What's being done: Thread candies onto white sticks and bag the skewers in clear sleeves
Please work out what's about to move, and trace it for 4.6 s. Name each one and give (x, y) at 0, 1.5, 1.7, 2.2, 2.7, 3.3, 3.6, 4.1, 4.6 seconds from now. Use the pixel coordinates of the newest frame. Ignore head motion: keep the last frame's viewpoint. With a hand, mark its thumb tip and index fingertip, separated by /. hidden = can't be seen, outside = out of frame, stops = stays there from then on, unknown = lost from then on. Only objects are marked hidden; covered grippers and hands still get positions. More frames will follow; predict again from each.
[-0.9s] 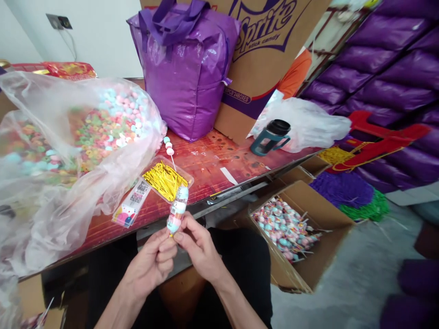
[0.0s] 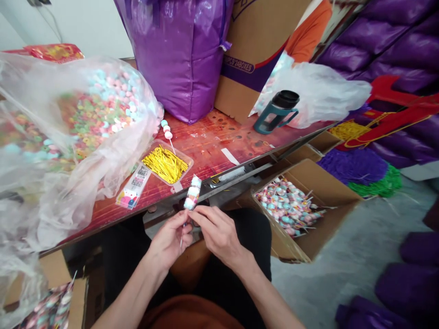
clear printed sleeve: (134, 186) (139, 183) (139, 184) (168, 200) (178, 217) (144, 191) (138, 191) (146, 185) (151, 183)
candy skewer on white stick: (168, 134) (168, 134) (168, 134) (168, 134) (168, 134) (168, 134) (169, 135) (198, 144) (207, 183)
blue marshmallow candy: (164, 123) (164, 123) (164, 123) (164, 123) (164, 123) (164, 123) (163, 125) (182, 133) (186, 172)
left hand: (193, 211)/(189, 213) (138, 191)/(140, 186) (132, 185)/(133, 190) (162, 216)/(168, 216) (176, 209)/(178, 221) (123, 182)/(128, 187) (111, 181)/(119, 181) (126, 177)/(130, 185) (136, 174)/(138, 180)
right hand: (202, 220)/(185, 213) (244, 207)/(238, 205) (194, 217)/(194, 215) (167, 216)/(167, 214) (194, 212)/(190, 233) (180, 145)/(182, 161) (174, 142)/(174, 143) (213, 158)/(213, 161) (226, 197)/(223, 198)

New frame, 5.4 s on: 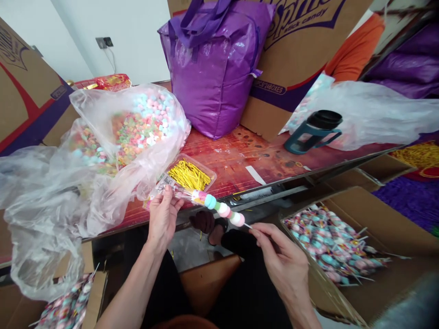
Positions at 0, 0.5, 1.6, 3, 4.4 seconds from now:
clear printed sleeve: (180, 192) (180, 192) (208, 224) (204, 223) (165, 218)
candy skewer on white stick: (230, 215) (231, 216) (232, 218) (222, 222) (197, 226)
blue marshmallow candy: (211, 202) (209, 202) (215, 201) (206, 204) (174, 205)
left hand: (172, 185)/(171, 191) (171, 185)/(172, 191) (192, 209)/(203, 197) (199, 214)/(204, 200) (180, 207)/(178, 197)
right hand: (255, 231)/(250, 231) (258, 233)/(254, 232) (249, 235)/(246, 233) (232, 238)/(227, 234) (215, 245)/(209, 242)

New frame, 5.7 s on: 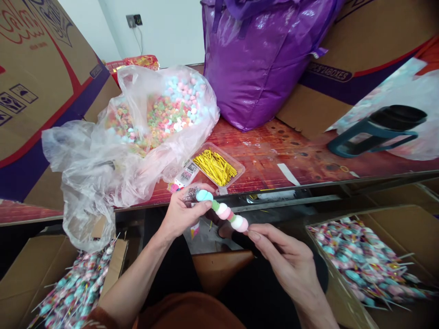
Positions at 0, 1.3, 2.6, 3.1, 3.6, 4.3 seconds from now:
clear printed sleeve: (193, 205) (197, 186) (211, 212) (210, 227) (116, 254) (65, 263)
candy skewer on white stick: (231, 217) (236, 161) stops
blue marshmallow candy: (204, 196) (210, 178) (340, 202) (253, 199) (172, 197) (64, 192)
left hand: (214, 203)/(212, 193) (212, 179)/(205, 173) (226, 193)/(219, 192) (213, 203)/(218, 214) (107, 225)/(119, 226) (55, 238)/(75, 238)
right hand: (250, 232)/(243, 235) (246, 167)/(245, 168) (349, 209)/(338, 199) unknown

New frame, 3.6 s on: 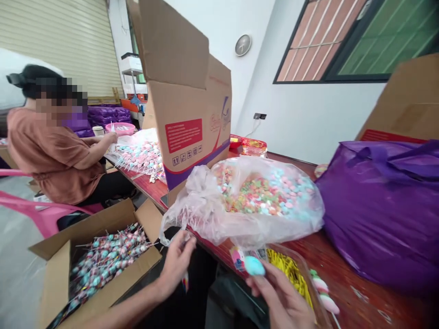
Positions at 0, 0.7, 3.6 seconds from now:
clear printed sleeve: (185, 260) (157, 233) outside
blue marshmallow candy: (254, 266) (182, 195) hidden
left hand: (195, 237)/(194, 243) (166, 215)/(167, 223) outside
right hand: (255, 277)/(252, 262) (183, 197)/(184, 194) unknown

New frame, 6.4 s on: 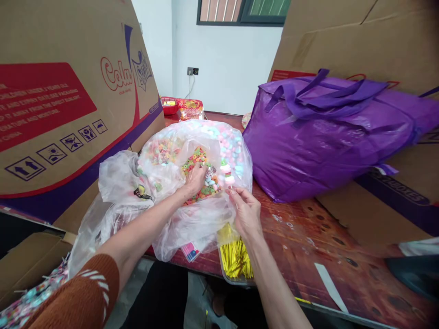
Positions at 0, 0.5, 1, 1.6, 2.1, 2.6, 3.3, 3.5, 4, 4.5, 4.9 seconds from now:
clear printed sleeve: (209, 177) (212, 181) (199, 186) (178, 193) (177, 200) (174, 208) (174, 211) (172, 214) (189, 239) (190, 247) (201, 251)
candy skewer on white stick: (228, 176) (229, 182) (231, 188) (209, 210) (205, 216) (195, 221) (195, 217) (202, 216) (207, 234) (206, 245) (233, 242)
pale mint-white marshmallow candy: hidden hidden hidden (191, 189) (190, 193) (189, 201) (189, 204) (194, 199) (205, 208) (199, 219) (235, 215)
left hand: (204, 178)/(208, 178) (212, 183)/(213, 185) unknown
right hand: (229, 190)/(230, 191) (232, 195)/(233, 197) (234, 201)/(234, 204) (223, 230)/(219, 234) (216, 235)/(213, 241) (203, 238)/(196, 238) (200, 229)/(195, 233) (209, 231)/(203, 235) (190, 257)/(194, 252) (194, 267)/(199, 275) (219, 259)/(226, 281)

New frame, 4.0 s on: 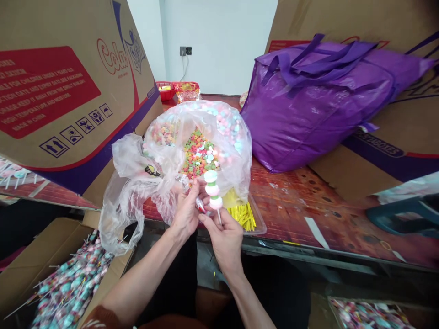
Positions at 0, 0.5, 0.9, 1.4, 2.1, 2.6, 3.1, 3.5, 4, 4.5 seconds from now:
clear printed sleeve: (199, 201) (201, 207) (210, 209) (214, 213) (212, 210) (203, 208) (200, 201) (205, 205) (208, 200) (209, 198)
candy skewer on white stick: (214, 196) (214, 205) (236, 199) (245, 196) (242, 201) (239, 202) (241, 235) (233, 236) (226, 229) (221, 226)
pale mint-white marshmallow candy: (211, 176) (206, 186) (237, 178) (246, 173) (246, 180) (241, 180) (229, 211) (218, 216) (215, 210) (212, 208)
left hand: (200, 178)/(205, 183) (211, 191)/(209, 198) (212, 202)/(209, 202) (213, 208)/(216, 215) (213, 206)/(211, 209) (199, 198)/(197, 204) (194, 192)/(197, 198) (204, 192)/(200, 196) (219, 203)/(214, 201) (214, 201)/(219, 208)
right hand: (201, 214)/(203, 213) (205, 221)/(209, 228) (226, 213)/(232, 230) (229, 212)/(229, 215) (227, 216)/(225, 222) (228, 218)/(224, 221) (249, 255)/(240, 249) (244, 258)/(238, 248) (236, 248)/(228, 249) (229, 242)/(222, 253)

